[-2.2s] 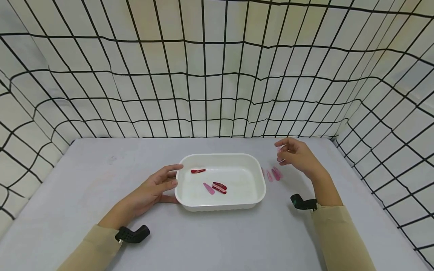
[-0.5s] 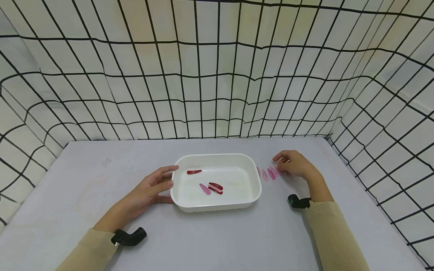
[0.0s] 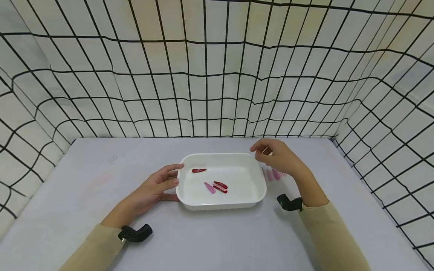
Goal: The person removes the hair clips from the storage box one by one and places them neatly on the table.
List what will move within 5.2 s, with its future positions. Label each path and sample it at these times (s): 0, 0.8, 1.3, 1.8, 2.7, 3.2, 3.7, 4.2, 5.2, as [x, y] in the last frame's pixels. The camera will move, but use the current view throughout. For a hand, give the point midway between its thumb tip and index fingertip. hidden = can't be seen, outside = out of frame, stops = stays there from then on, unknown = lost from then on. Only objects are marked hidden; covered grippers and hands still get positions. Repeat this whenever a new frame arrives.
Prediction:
red hair clip: [199, 170] [199, 170] hidden hidden [216, 160] [244, 155] [272, 151] [284, 152] [288, 160]
right hand: [245, 154] [189, 174] [188, 179] [188, 179] [210, 162] [235, 154] [262, 146] [271, 145] [276, 155]

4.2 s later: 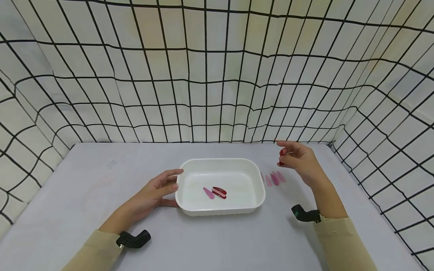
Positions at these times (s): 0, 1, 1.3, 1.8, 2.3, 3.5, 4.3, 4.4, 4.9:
red hair clip: [282, 157] [287, 165] [287, 168] [286, 174] stops
right hand: [269, 150] [274, 160] [275, 163] [273, 168] [274, 169] [199, 188] [198, 192] stops

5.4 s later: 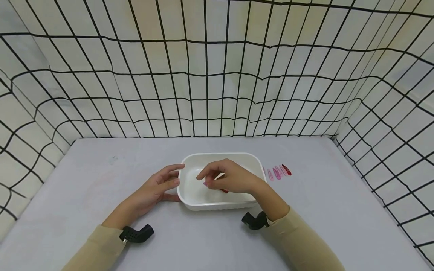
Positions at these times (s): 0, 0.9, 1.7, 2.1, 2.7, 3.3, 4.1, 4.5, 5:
pink hair clip: [207, 184] [270, 156] [287, 155] [291, 159] [293, 167] stops
right hand: [195, 182] [258, 153] [275, 149] [278, 153] [279, 162] [280, 165] [256, 157] [222, 181] [219, 185]

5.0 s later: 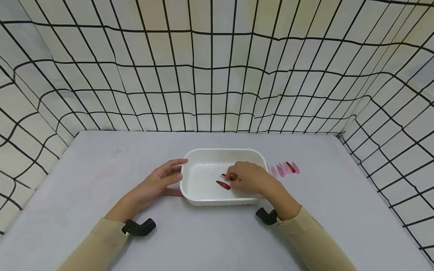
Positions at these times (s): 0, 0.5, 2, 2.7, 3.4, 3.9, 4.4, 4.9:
dark red hair clip: [229, 177] [229, 180] [242, 163] [257, 154] [282, 147] [293, 150] [300, 158] [300, 165]
right hand: [222, 181] [223, 181] [233, 165] [246, 153] [268, 147] [281, 146] [288, 152] [289, 159]

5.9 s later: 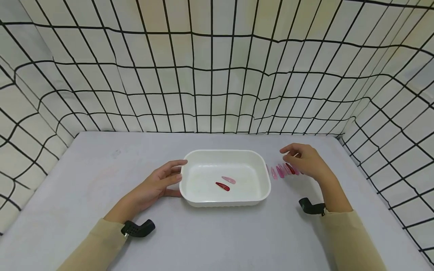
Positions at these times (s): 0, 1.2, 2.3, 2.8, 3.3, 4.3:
light pink hair clip: [229, 180] [229, 180] [227, 178] [229, 172] [238, 161] [262, 149]
right hand: [273, 155] [218, 178] [219, 179] [220, 171] [228, 163] [249, 147]

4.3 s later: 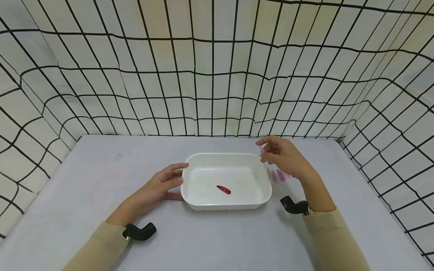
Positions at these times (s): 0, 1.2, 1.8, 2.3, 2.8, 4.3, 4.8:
light pink hair clip: [262, 152] [287, 156] [294, 156] [300, 159] [305, 165] hidden [305, 170]
right hand: [250, 150] [274, 153] [282, 152] [288, 155] [292, 161] [263, 157] [235, 159]

